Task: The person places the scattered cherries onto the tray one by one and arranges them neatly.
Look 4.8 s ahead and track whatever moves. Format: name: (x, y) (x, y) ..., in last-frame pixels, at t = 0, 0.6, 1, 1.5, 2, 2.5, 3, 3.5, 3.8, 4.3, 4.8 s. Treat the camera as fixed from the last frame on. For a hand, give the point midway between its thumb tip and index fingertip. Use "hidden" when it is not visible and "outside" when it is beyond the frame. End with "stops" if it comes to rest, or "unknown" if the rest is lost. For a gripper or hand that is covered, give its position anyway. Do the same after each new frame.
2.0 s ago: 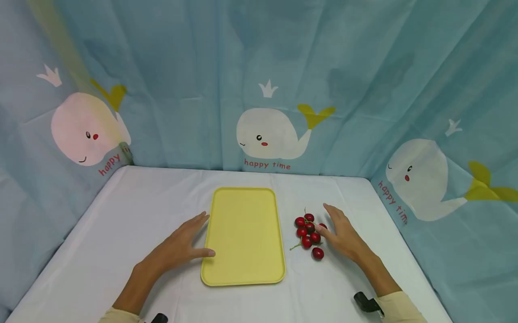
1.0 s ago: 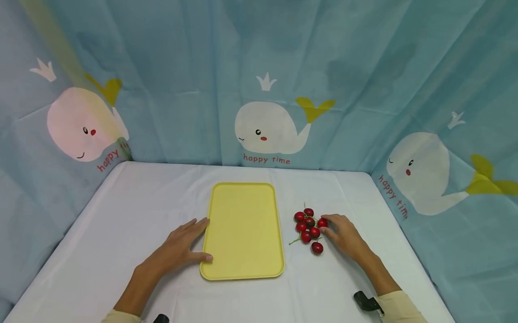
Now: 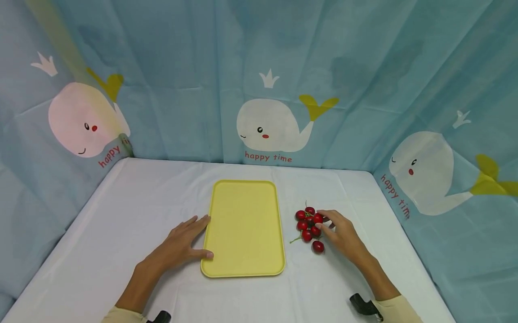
red cherry with stem: (318, 219) (302, 224) (287, 228) (271, 236) (257, 244) (242, 255) (232, 262) (227, 266) stops
right hand: (313, 221) (295, 227) (282, 232) (265, 240) (250, 248) (235, 259) (223, 268) (217, 272) (217, 273) (225, 267) (241, 260)

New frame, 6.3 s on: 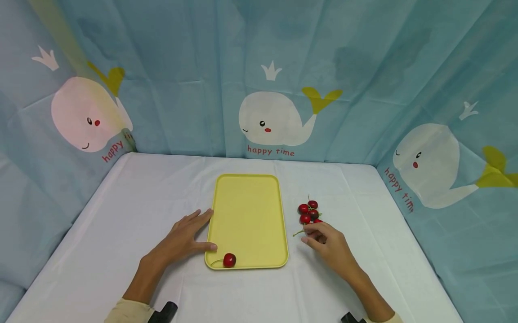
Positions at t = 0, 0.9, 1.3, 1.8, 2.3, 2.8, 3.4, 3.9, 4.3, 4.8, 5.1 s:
dark red cherry with stem: hidden (320, 240) (324, 237) (326, 238) (326, 235) (319, 231) (305, 229) (295, 228) (284, 231) (275, 233) (268, 234)
right hand: (299, 237) (316, 236) (318, 240) (320, 239) (320, 237) (313, 232) (299, 231) (288, 231) (278, 234) (268, 236) (261, 238)

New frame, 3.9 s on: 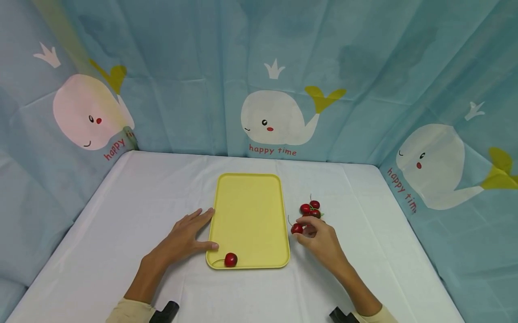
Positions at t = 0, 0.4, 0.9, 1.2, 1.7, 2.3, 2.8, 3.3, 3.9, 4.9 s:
dark red cherry with stem: (297, 229) (286, 231) (277, 234) (270, 235) (257, 238) (244, 241) (238, 242) (235, 243) (230, 244) (231, 244)
right hand: (290, 232) (280, 234) (269, 236) (263, 238) (250, 242) (236, 245) (229, 247) (226, 247) (227, 245) (249, 238)

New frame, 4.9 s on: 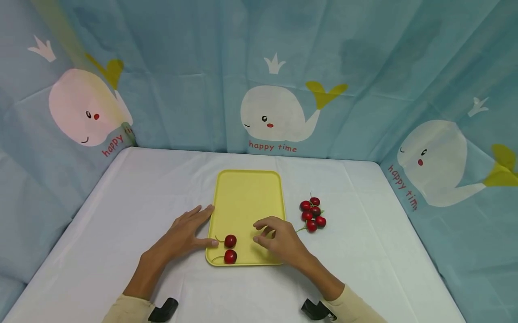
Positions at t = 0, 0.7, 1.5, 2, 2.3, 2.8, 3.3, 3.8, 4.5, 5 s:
red cherry with stem: (312, 226) (312, 226) (312, 226) (312, 226) (312, 224) (311, 228) (310, 228) (308, 229) (299, 225) (289, 221)
right hand: (248, 236) (268, 232) (292, 227) (303, 224) (307, 226) (307, 229) (305, 233) (303, 233) (293, 229) (282, 225)

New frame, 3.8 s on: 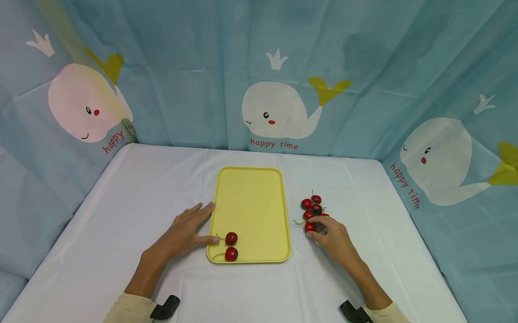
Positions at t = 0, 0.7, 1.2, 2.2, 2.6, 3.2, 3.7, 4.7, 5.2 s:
red cherry with stem: (310, 227) (301, 223) (291, 219) (268, 219) (259, 220) (247, 222) (240, 225) stops
right hand: (304, 231) (294, 227) (284, 223) (261, 223) (252, 223) (239, 225) (232, 228) stops

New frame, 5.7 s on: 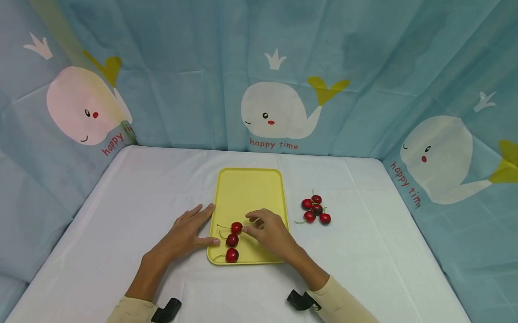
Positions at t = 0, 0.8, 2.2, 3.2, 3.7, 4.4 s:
red cherry with stem: (309, 216) (309, 216) (309, 216) (305, 221) (304, 221) (293, 215)
right hand: (238, 225) (257, 224) (298, 218) (299, 224) (298, 223) (287, 218)

